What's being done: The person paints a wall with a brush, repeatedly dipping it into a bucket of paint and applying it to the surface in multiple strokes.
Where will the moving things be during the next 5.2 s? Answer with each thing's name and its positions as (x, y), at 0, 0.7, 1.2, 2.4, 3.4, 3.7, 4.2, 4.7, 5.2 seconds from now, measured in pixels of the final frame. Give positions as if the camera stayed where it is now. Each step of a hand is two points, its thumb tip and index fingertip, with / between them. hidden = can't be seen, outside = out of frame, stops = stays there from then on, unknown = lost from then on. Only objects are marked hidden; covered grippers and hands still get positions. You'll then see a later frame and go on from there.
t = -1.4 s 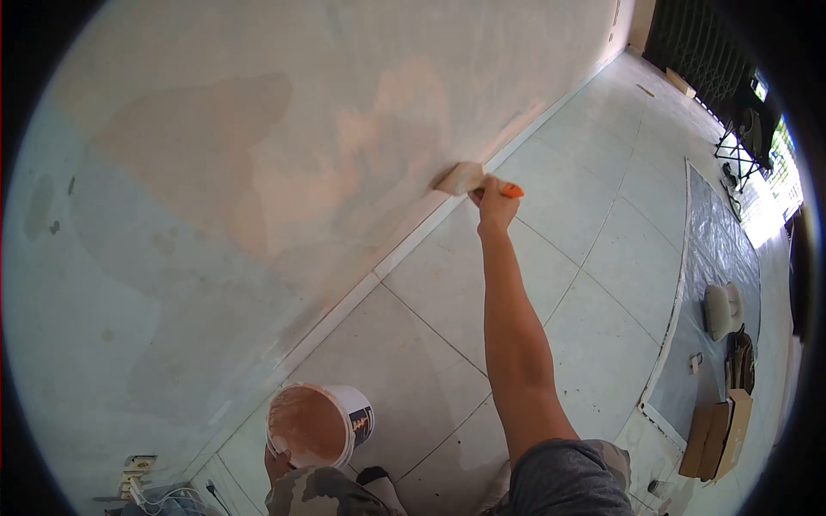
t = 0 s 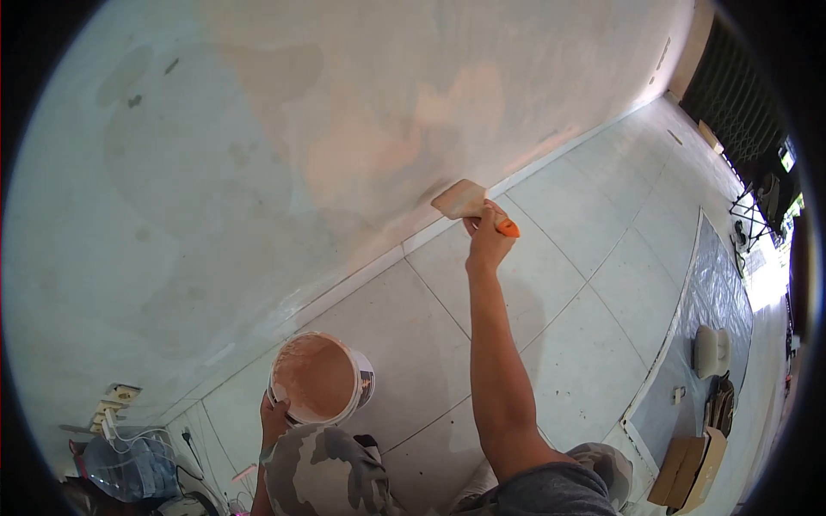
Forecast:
paintbrush with orange handle: (474, 206) (467, 220) (460, 237) (457, 225) (436, 236) (392, 205) (421, 235) (356, 232) (451, 218)
right hand: (489, 205)/(483, 202) (484, 216)/(479, 213) (474, 236)/(470, 231) (475, 223)/(469, 219) (456, 236)/(451, 229) (413, 191)/(406, 187) (441, 235)/(436, 227) (375, 219)/(369, 215) (479, 229)/(468, 213)

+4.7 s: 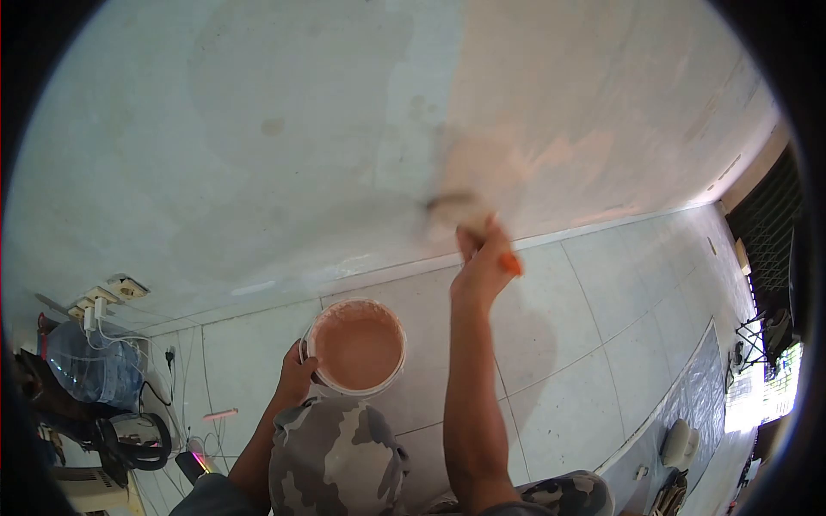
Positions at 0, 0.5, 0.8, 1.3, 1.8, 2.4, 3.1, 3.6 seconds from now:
paintbrush with orange handle: (472, 226) (549, 248) (546, 242) (610, 251) (589, 239) (630, 225) (742, 257) hidden
white paint bucket: (356, 347) (355, 346) (355, 344) (341, 347) (323, 357) (340, 352) (379, 325) (703, 285)
left hand: (316, 358)/(317, 344) (314, 359)/(319, 343) (313, 357)/(316, 345) (289, 356)/(293, 344) (289, 360)/(293, 348) (297, 357)/(301, 340) (321, 332)/(325, 313) unknown
right hand: (497, 223)/(487, 216) (570, 265)/(561, 249) (562, 250)/(556, 243) (621, 253)/(615, 254) (598, 240)/(595, 244) (641, 226)/(635, 228) (760, 281)/(750, 271) unknown

